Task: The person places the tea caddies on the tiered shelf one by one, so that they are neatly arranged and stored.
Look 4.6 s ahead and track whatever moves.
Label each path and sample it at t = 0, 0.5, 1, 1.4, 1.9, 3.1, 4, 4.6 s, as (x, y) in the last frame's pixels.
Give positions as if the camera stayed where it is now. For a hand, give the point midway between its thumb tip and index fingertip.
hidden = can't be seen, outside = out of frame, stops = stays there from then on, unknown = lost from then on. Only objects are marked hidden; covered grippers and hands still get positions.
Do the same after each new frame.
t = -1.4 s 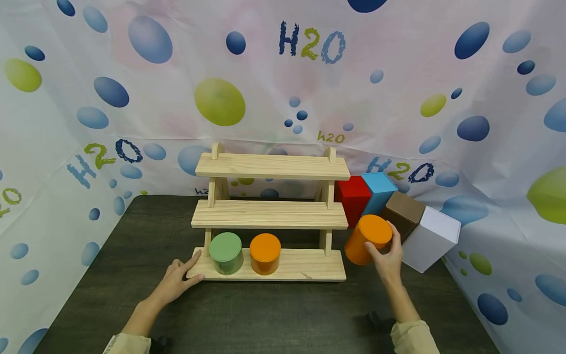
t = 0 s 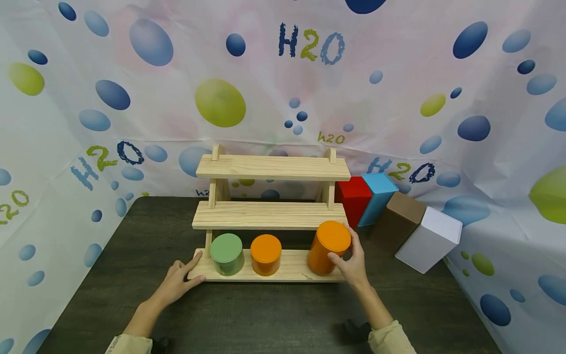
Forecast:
tall orange cylindrical tea caddy: (329, 247) (317, 248) (312, 250) stops
right hand: (336, 239) (323, 239) (316, 241) (312, 241) (312, 241) (310, 240) (315, 239) (329, 244)

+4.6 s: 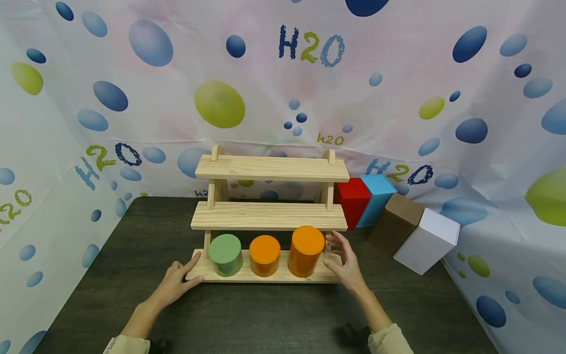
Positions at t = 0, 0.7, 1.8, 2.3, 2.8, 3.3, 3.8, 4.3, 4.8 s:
right hand: (328, 245) (354, 244) (400, 241) (422, 246) (442, 248) (449, 245) (446, 241) (447, 239) (451, 237)

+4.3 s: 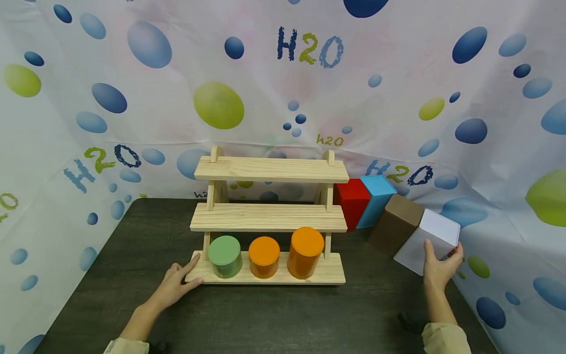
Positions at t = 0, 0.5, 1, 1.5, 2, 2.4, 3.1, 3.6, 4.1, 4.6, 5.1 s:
white rectangular tea caddy: (428, 242) (428, 243) (430, 242) (431, 242) (431, 242) (432, 244) (432, 245) (434, 250) (434, 255) (433, 255) (426, 251)
right hand: (445, 242) (451, 239) (456, 238) (451, 236) (449, 235) (453, 241) (452, 240) (456, 244) (458, 248) (460, 248) (454, 242)

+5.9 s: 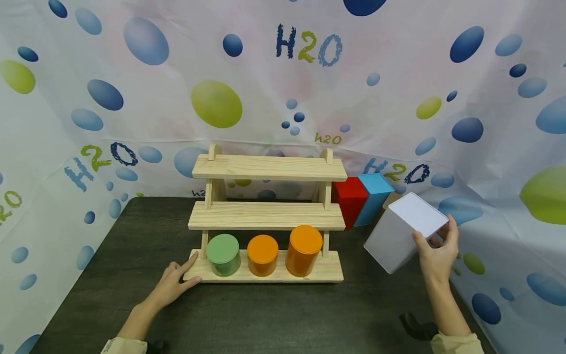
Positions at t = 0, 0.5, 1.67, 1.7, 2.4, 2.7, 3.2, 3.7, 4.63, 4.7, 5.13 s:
white rectangular tea caddy: (405, 231) (392, 219) (349, 191) (347, 191) (321, 183) (311, 181) (291, 183) (271, 184) (237, 190) stops
right hand: (431, 219) (418, 207) (370, 177) (368, 177) (341, 167) (331, 165) (307, 164) (285, 162) (250, 168) stops

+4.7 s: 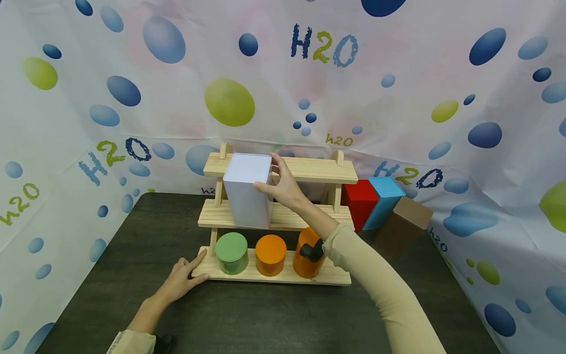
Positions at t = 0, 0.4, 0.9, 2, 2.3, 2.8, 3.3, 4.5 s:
white rectangular tea caddy: (249, 189) (249, 188) (242, 187) (229, 187) stops
right hand: (262, 167) (264, 166) (258, 166) (244, 164) (244, 164) (245, 164) (246, 165) (305, 161)

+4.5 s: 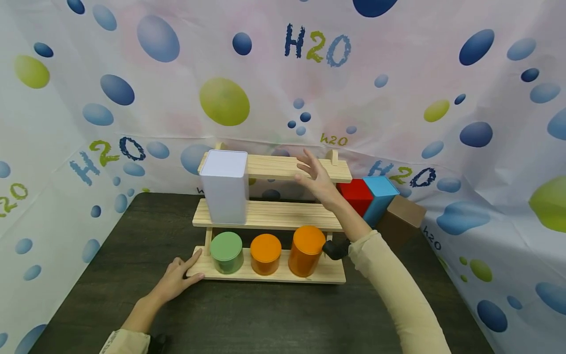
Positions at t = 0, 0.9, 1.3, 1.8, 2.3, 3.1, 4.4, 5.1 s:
right hand: (299, 160) (335, 183) (355, 192) (375, 202) (394, 211) (422, 219) (417, 220) (412, 216)

